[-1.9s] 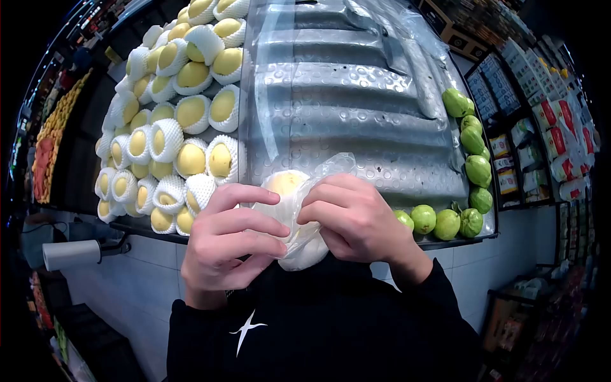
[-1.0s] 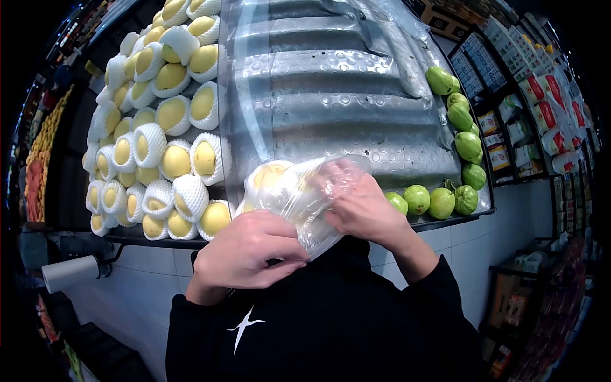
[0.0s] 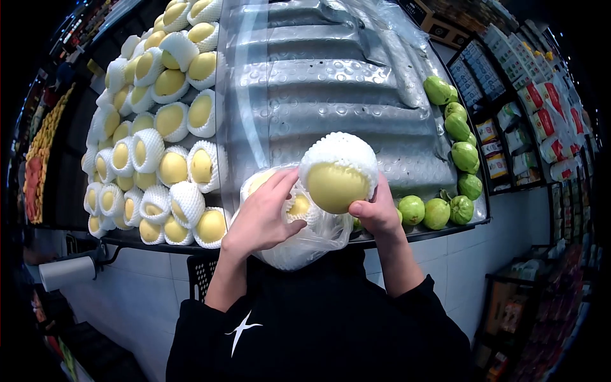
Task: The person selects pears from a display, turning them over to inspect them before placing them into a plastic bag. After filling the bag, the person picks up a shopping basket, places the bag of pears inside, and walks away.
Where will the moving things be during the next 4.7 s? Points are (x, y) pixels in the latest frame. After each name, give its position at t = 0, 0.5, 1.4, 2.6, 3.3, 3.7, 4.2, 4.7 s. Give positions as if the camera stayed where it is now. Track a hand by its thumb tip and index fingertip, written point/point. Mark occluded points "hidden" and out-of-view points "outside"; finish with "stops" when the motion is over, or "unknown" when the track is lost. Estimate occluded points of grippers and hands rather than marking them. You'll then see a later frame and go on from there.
clear plastic bag: (305, 234) (281, 249) (281, 249) (281, 249) (281, 249) (281, 249) (272, 208) (289, 214)
yellow pear in white foam net: (338, 174) (307, 176) (291, 196) (301, 193) (169, 140) (176, 141) stops
left hand: (302, 227)/(301, 168) (294, 200)/(281, 167) (248, 194)/(271, 161) (315, 231)/(283, 145) (189, 143)/(152, 126) (189, 142)/(160, 125) (251, 211)/(249, 196) (243, 205)/(244, 194)
right hand: (348, 206)/(341, 158) (335, 197)/(312, 167) (306, 220)/(304, 174) (305, 208)/(309, 167) (330, 209)/(331, 183) (324, 209)/(319, 202) (286, 225)/(283, 215) (285, 230)/(287, 225)

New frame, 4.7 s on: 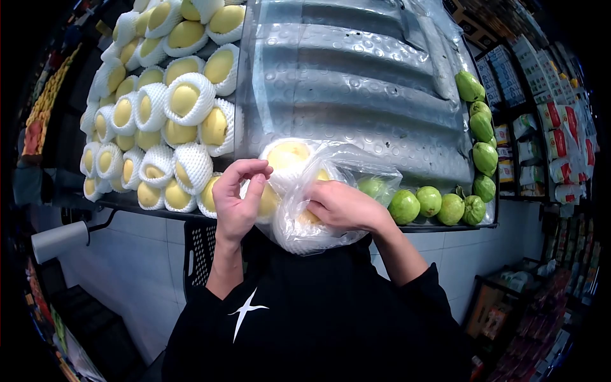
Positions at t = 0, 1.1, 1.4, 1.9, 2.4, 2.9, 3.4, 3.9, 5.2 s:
clear plastic bag: (320, 194) (341, 201) (337, 191) (328, 230) stops
yellow pear in white foam net: (305, 224) (333, 204) (358, 189) (395, 166) (328, 172) (332, 168) (336, 159) (311, 162) (322, 160)
left hand: (262, 176)/(265, 164) (333, 217)/(334, 201) (323, 182)/(328, 163) (327, 205)/(309, 140) (305, 187)/(306, 145) (243, 152)/(317, 159) (309, 176)/(299, 126) (298, 190)/(292, 129) (333, 214)/(325, 124)
right hand: (305, 208)/(306, 202) (333, 228)/(331, 186) (367, 202)/(360, 155) (434, 175)/(394, 140) (353, 180)/(354, 136) (332, 218)/(361, 128) (368, 188)/(347, 144) (331, 193)/(335, 151) (329, 179)/(337, 136)

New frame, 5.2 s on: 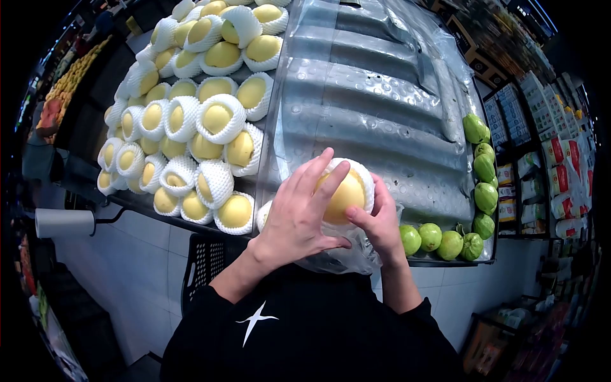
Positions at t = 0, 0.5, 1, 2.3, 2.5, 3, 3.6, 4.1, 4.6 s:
clear plastic bag: (344, 250) (344, 250) (344, 250) (318, 213) (312, 225) (314, 218) (312, 243) stops
yellow pear in white foam net: (342, 192) (285, 139) (231, 65) stops
yellow pear in white foam net: (311, 188) (311, 188) (311, 188) (311, 188) (313, 195) (316, 195) (313, 194) (345, 197) (328, 197)
left hand: (346, 239)/(349, 162) (285, 166)/(276, 102) (250, 68)/(215, 46) (303, 222)/(306, 209) (302, 215)/(297, 168) (302, 217)/(322, 179) (309, 218)/(306, 171) (325, 201)/(325, 174) (326, 214)/(319, 164)
right hand: (346, 209)/(354, 172) (366, 205)/(366, 159) (379, 211)/(386, 185) (336, 226)/(332, 207) (335, 220)/(339, 175) (334, 218)/(333, 180) (348, 209)/(352, 177) (364, 211)/(355, 176) (355, 210)/(355, 175)

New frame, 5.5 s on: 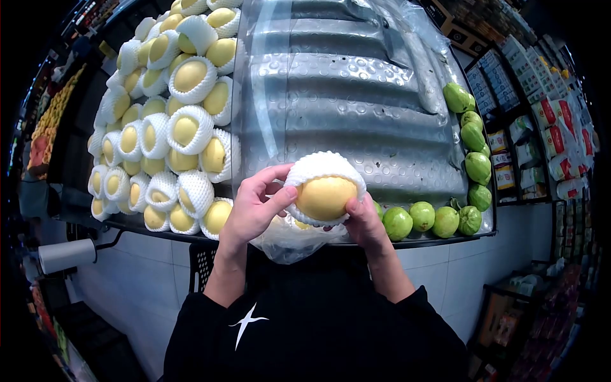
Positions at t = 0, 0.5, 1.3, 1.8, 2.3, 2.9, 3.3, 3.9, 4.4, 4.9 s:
clear plastic bag: (294, 237) (294, 237) (294, 237) (294, 237) (294, 237) (299, 219) (304, 215) (309, 241) (310, 251) (310, 251)
yellow pear in white foam net: (325, 189) (305, 189) (287, 188) (146, 95) (155, 91) stops
yellow pear in white foam net: (307, 216) (307, 216) (307, 216) (307, 216) (307, 216) (318, 213) (318, 220) (315, 218) (343, 210) (304, 193)
left hand: (295, 193)/(298, 167) (295, 203)/(288, 159) (284, 223)/(275, 152) (155, 98)/(128, 91) (166, 91)/(132, 81) (287, 234)/(289, 205) (297, 235)/(297, 201) (284, 207)/(291, 183) (304, 211)/(305, 191) (295, 209)/(291, 161)
right hand: (349, 201)/(325, 178) (327, 208)/(319, 181) (297, 215)/(302, 170) (308, 213)/(326, 171) (315, 201)/(320, 181) (317, 216)/(329, 201) (320, 235)/(319, 194) (325, 236)/(321, 188) (358, 233)/(358, 171) (322, 235)/(354, 176)

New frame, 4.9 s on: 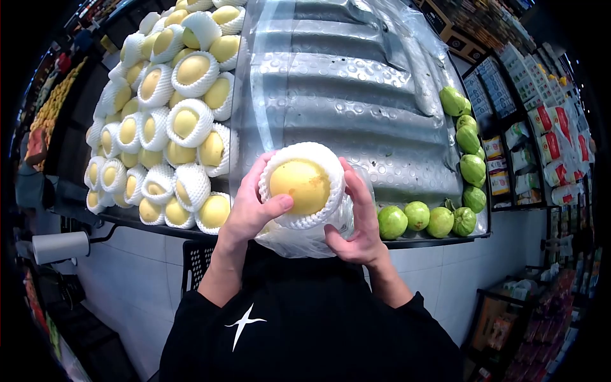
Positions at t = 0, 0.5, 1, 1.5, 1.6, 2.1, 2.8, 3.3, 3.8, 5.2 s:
clear plastic bag: (307, 239) (307, 239) (307, 239) (307, 239) (307, 239) (307, 239) (307, 239) (307, 239) (307, 239) (302, 213)
yellow pear in white foam net: (302, 185) (323, 192) (312, 186) (296, 188) (303, 192) (321, 190) (302, 192) (181, 150) (120, 93) (127, 98)
yellow pear in white foam net: (247, 213) (247, 213) (247, 213) (247, 213) (247, 213) (247, 213) (247, 213) (247, 213) (247, 213) (261, 215)
left hand: (292, 198)/(290, 154) (296, 196)/(284, 151) (312, 213)/(291, 152) (268, 181)/(288, 166) (269, 177)/(295, 176) (296, 189)/(297, 165) (311, 229)/(289, 151) (201, 171)/(165, 129) (127, 93)/(106, 91) (242, 229)/(240, 199)
right hand: (318, 227)/(352, 168) (345, 201)/(336, 158) (329, 200)/(343, 157) (328, 220)/(335, 159) (319, 225)/(322, 170) (341, 201)/(333, 170) (313, 210)/(318, 169) (258, 205)/(281, 146) (309, 196)/(328, 164) (267, 237)/(272, 194)

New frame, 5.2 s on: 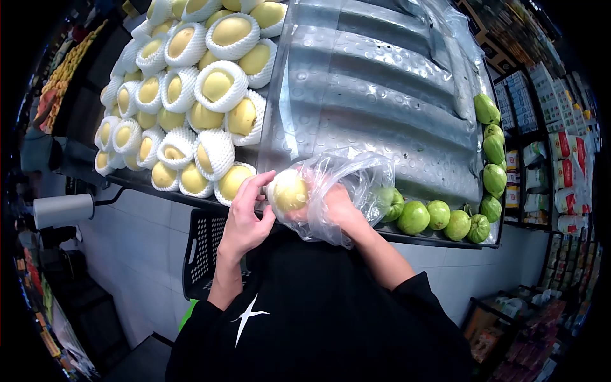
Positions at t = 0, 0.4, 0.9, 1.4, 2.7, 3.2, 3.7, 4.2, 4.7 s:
clear plastic bag: (334, 196) (361, 202) (391, 205) (369, 178) (343, 161) (351, 147) stops
yellow pear in white foam net: (289, 193) (325, 196) (353, 194) (422, 144) (429, 184) (360, 191) (336, 189) (355, 191) (335, 186)
left hand: (269, 205)/(271, 173) (287, 197)/(296, 172) (322, 186)/(321, 171) (269, 189)/(261, 190) (344, 210)/(360, 175) (356, 218)/(345, 160) (313, 188)/(328, 161) (332, 186)/(335, 164) (313, 168)/(326, 155)
right hand: (292, 217)/(301, 171) (328, 224)/(337, 167) (359, 220)/(360, 162) (433, 154)/(420, 134) (453, 194)/(424, 160) (346, 220)/(384, 158) (365, 203)/(368, 162) (370, 206)/(368, 161) (344, 227)/(375, 162)

